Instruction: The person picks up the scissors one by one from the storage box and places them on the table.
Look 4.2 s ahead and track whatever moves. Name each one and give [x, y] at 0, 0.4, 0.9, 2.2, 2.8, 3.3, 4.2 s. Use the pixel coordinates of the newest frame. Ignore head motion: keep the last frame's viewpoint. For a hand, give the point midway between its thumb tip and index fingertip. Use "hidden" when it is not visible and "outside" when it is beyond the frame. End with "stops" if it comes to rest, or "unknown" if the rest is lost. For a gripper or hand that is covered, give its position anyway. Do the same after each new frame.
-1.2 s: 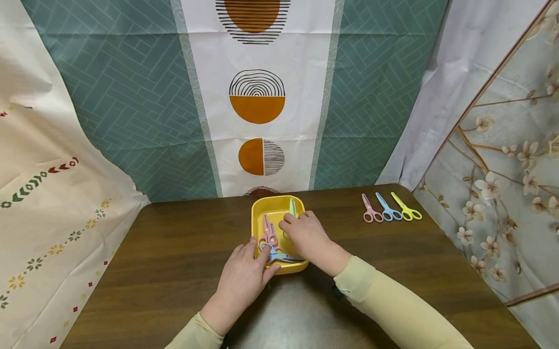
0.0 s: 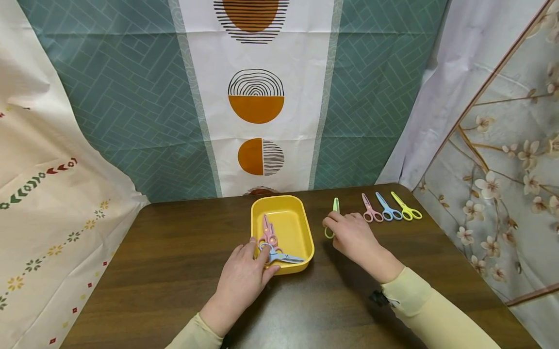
green safety scissors: [336, 210] [342, 220] [339, 227] [342, 236] [342, 235] [341, 229] [344, 213]
right hand: [329, 233] [338, 242] [338, 249] [333, 263] [332, 261] [332, 255] [335, 235]

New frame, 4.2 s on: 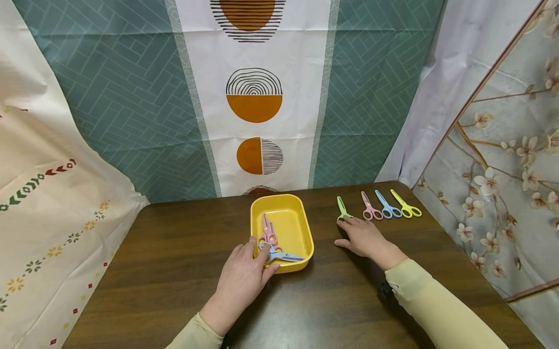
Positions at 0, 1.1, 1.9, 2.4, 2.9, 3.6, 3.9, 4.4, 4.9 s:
right hand: [334, 233] [339, 227] [342, 228] [342, 228] [342, 227] [320, 226] [307, 233] [289, 244] [280, 249]

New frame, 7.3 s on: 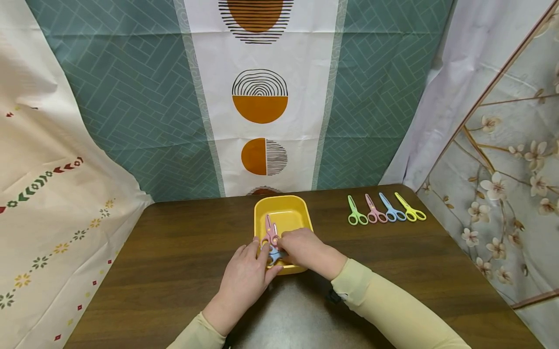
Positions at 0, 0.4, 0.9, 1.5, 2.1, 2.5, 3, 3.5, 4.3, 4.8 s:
blue safety scissors: [278, 255] [280, 250] [283, 240] [297, 231] [318, 228] [337, 233] [347, 248] [347, 259] stops
right hand: [280, 258] [281, 254] [287, 243] [301, 235] [325, 233] [342, 239] [352, 251] [352, 258] [345, 259] [332, 272]

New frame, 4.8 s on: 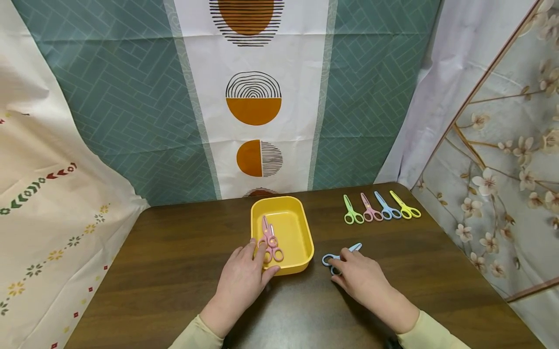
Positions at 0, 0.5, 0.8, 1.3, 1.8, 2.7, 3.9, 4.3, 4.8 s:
blue safety scissors: [343, 256] [342, 254] [336, 254] [337, 252] [338, 251] [333, 242] [331, 216] [330, 212] [330, 211]
right hand: [328, 272] [330, 276] [332, 278] [335, 277] [332, 276] [326, 268] [322, 238] [322, 234] [321, 232]

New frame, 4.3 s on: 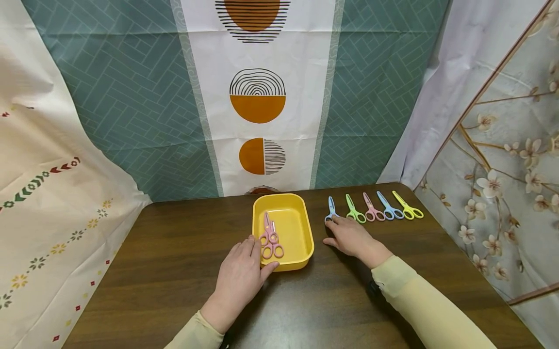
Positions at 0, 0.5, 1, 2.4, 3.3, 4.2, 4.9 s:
right hand: [323, 233] [323, 231] [324, 231] [279, 238] [272, 254] [283, 245] [277, 240]

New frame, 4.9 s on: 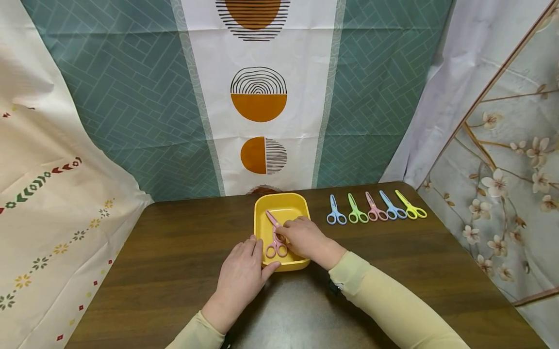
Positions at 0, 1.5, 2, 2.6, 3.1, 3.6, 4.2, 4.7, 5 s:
pink safety scissors with blade cover: [278, 225] [279, 225] [279, 225] [284, 218] [293, 216] [307, 216] [322, 219] [337, 224] [342, 231]
right hand: [279, 240] [277, 242] [277, 241] [282, 233] [293, 234] [306, 235] [320, 238] [335, 243] [340, 249]

